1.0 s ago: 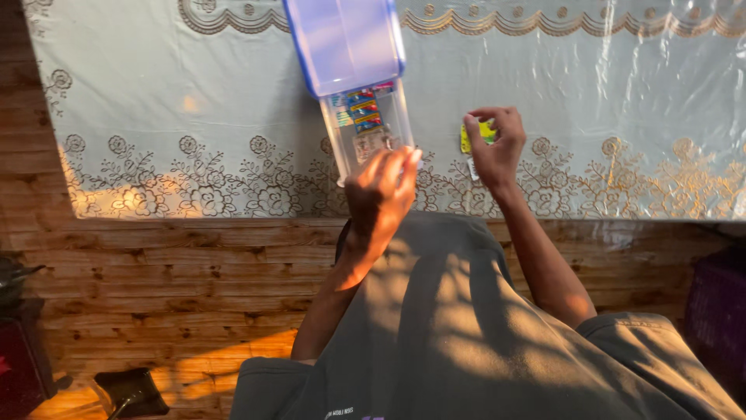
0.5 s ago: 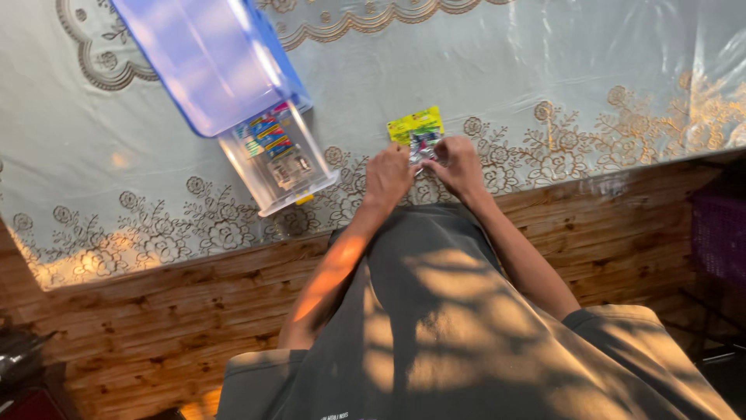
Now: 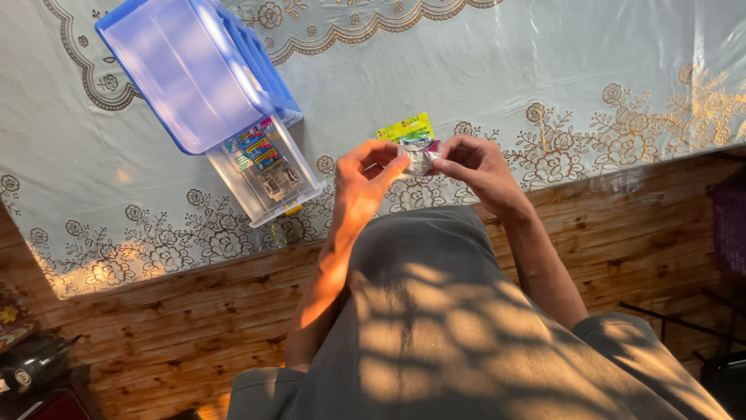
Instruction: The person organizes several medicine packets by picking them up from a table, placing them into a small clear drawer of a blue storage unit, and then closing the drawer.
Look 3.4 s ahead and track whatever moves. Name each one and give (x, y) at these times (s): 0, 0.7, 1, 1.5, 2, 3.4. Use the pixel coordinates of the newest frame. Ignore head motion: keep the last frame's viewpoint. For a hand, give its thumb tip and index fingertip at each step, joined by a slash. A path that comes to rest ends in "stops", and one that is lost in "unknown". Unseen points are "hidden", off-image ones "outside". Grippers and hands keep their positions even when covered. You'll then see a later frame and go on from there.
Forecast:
silver and magenta medicine packet: (420, 161) (274, 229) (253, 217) (277, 202) stops
green and white medicine packet: (413, 141) (413, 141) (413, 141) (413, 141) (413, 141) (357, 215)
left hand: (406, 159)/(401, 153) (270, 225)/(267, 216) (246, 210)/(245, 210) (257, 203)/(247, 203) (397, 188)/(387, 190) (342, 216)/(338, 208)
right hand: (438, 165)/(438, 162) (298, 217)/(293, 209) (268, 204)/(261, 199) (289, 189)/(282, 179) (432, 150)/(440, 137) (375, 210)/(373, 197)

